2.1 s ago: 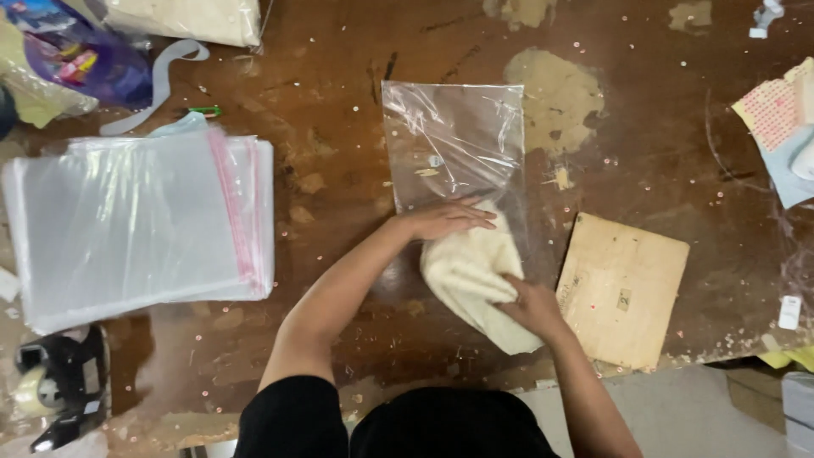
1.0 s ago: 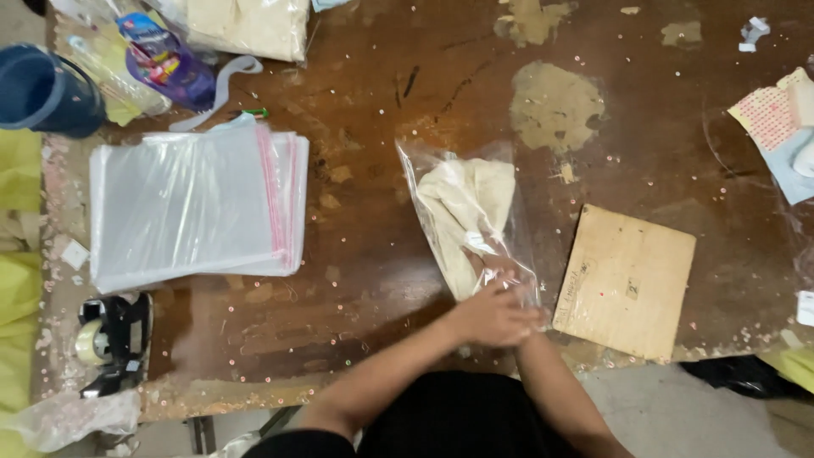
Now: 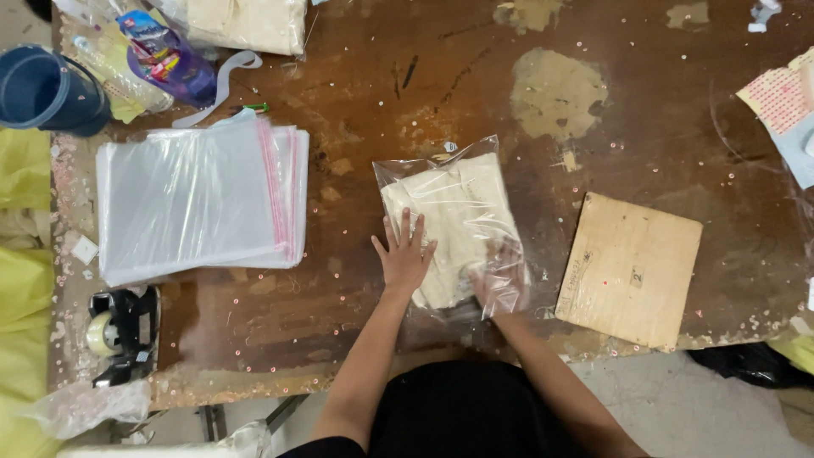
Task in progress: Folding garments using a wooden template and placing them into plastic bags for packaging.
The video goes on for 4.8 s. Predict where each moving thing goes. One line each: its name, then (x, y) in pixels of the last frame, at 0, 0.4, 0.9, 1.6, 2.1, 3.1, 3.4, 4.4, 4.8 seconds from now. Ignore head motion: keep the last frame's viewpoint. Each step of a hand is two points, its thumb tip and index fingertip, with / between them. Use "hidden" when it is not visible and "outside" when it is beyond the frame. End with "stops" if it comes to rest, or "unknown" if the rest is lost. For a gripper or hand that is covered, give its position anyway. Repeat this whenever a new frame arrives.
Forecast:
folded cream garment: (450, 229) (452, 230) (473, 191) (471, 188) (450, 200) (450, 200) (450, 200) (438, 206) (439, 207)
clear plastic bag: (452, 232) (450, 231) (472, 187) (474, 201) (478, 213) (460, 196) (460, 196) (444, 202) (442, 206)
left hand: (435, 241)/(421, 216) (418, 259)/(398, 259) (535, 239)/(520, 209) (439, 285)/(437, 242) (444, 284)/(436, 249) (414, 272)/(420, 267) (411, 260)/(417, 261) (391, 276)/(389, 272) (402, 262)/(396, 247)
right hand: (467, 267)/(487, 239) (436, 299)/(436, 260) (450, 293)/(462, 298) (492, 268)/(490, 272) (503, 279)/(510, 280) (421, 281)/(419, 273) (424, 293)/(427, 288) (507, 273)/(509, 273) (507, 255)/(510, 245)

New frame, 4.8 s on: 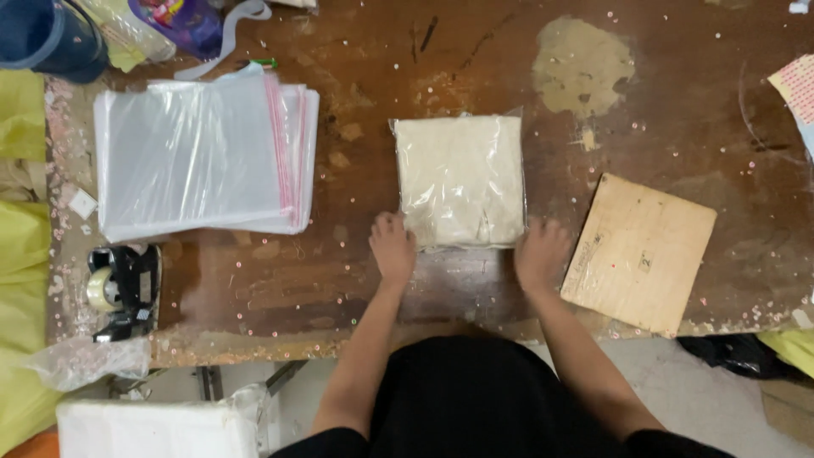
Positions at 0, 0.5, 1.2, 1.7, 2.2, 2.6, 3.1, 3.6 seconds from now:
folded cream garment: (460, 181) (467, 125) outside stops
clear plastic bag: (460, 181) (467, 129) outside stops
left hand: (412, 236)/(407, 221) (431, 233)/(439, 220) (451, 270)/(456, 252) (497, 419)/(516, 414) outside outside outside outside
right hand: (521, 235)/(525, 226) (445, 191)/(447, 175) (474, 287)/(476, 264) (496, 440)/(512, 440) outside outside outside outside

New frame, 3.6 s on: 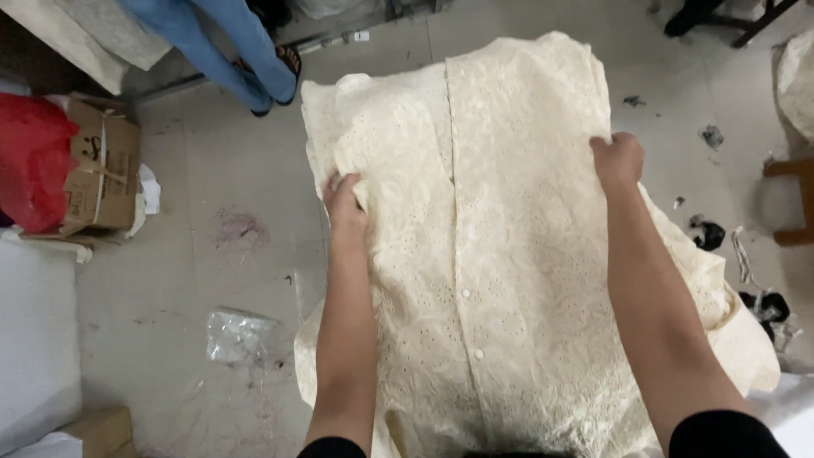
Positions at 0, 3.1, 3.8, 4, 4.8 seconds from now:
cream lace blouse: (483, 248) outside outside outside outside

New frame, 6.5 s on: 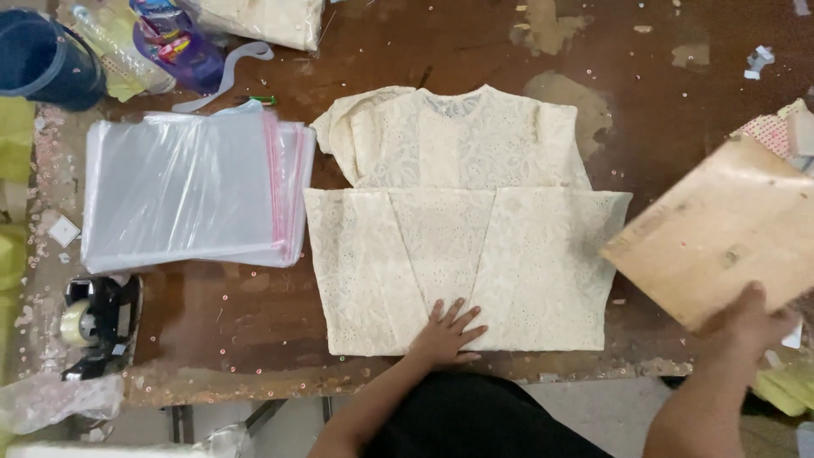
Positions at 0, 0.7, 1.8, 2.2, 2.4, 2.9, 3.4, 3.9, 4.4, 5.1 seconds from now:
wooden template board: (719, 235) (450, 137) (469, 136) stops
cream lace blouse: (460, 223) (460, 223) (463, 228) (474, 225) (474, 228) (467, 226) (498, 219) (507, 225) (506, 234) (506, 234)
left hand: (479, 357)/(487, 325) (409, 184)/(395, 176) (350, 335)/(338, 327) (437, 346)/(439, 331) (418, 329)/(413, 328) (375, 327)/(353, 308) (448, 345)/(442, 301) (470, 346)/(456, 328) (432, 364)/(434, 329) (443, 316)/(441, 298)
right hand: (749, 284)/(781, 302) (487, 158)/(504, 150) (324, 227)/(329, 223) (475, 224)/(487, 220) (453, 225)/(469, 204) (338, 186)/(359, 165) (448, 153)/(449, 157) (457, 251)/(468, 246) (455, 324)/(462, 313) (467, 331)/(473, 333)

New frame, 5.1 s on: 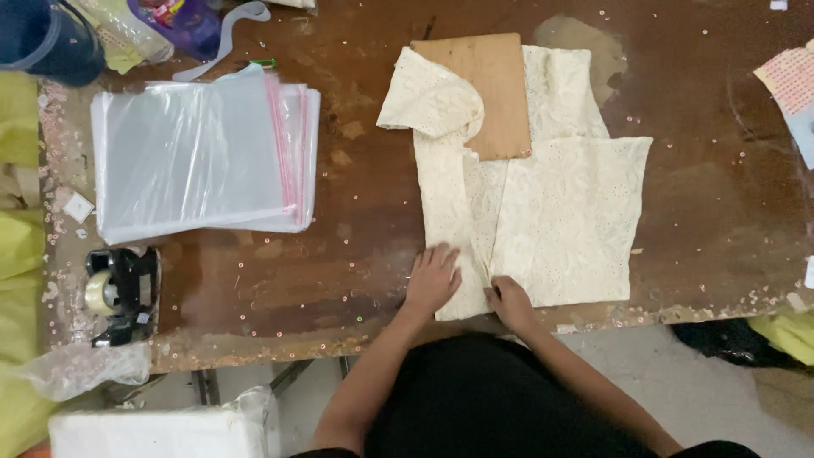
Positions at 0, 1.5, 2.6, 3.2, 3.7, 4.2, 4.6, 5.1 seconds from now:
cream lace blouse: (521, 188) (512, 188) (519, 196) (516, 192) (513, 193) (503, 180) stops
left hand: (460, 273)/(457, 256) (475, 228)/(472, 201) (442, 223)/(441, 205) (469, 238)/(466, 212) (633, 287)/(631, 278) (476, 291)/(465, 285) (488, 299)/(489, 281) (507, 268)/(493, 248)
right hand: (485, 288)/(491, 290) (634, 143)/(669, 126) (455, 271)/(452, 254) (490, 260)/(495, 240) (625, 166)/(644, 165) (435, 179)/(423, 153) (460, 174)/(460, 158) (585, 153)/(580, 165)

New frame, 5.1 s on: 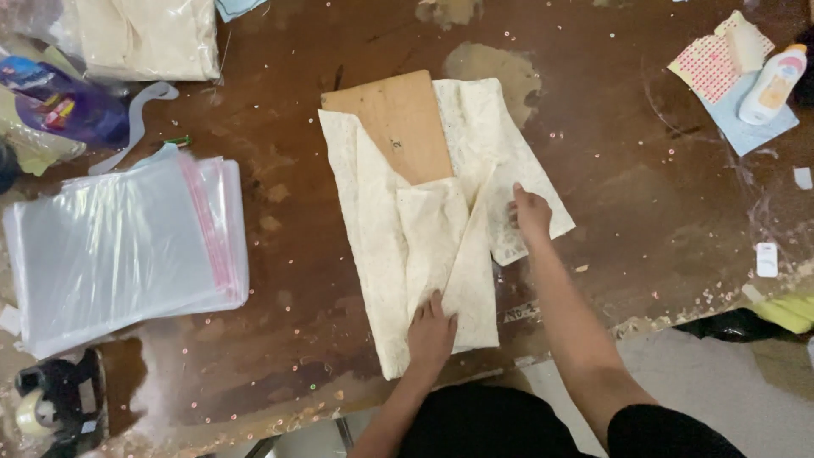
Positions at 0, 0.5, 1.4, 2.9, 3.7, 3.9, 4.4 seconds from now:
cream lace blouse: (435, 226) (411, 230) (398, 237) (400, 232) (407, 234) (408, 239) (404, 232)
left hand: (455, 316)/(439, 296) (445, 347)/(438, 357) (400, 206)/(400, 209) (438, 176)/(428, 164) (432, 189)/(417, 160) (395, 213)/(384, 189) (371, 330)/(394, 311)
right hand: (513, 187)/(514, 197) (409, 176)/(406, 147) (420, 336)/(419, 309) (424, 332)/(425, 306) (424, 336)/(424, 308) (430, 334)/(429, 308) (475, 288)/(462, 288)

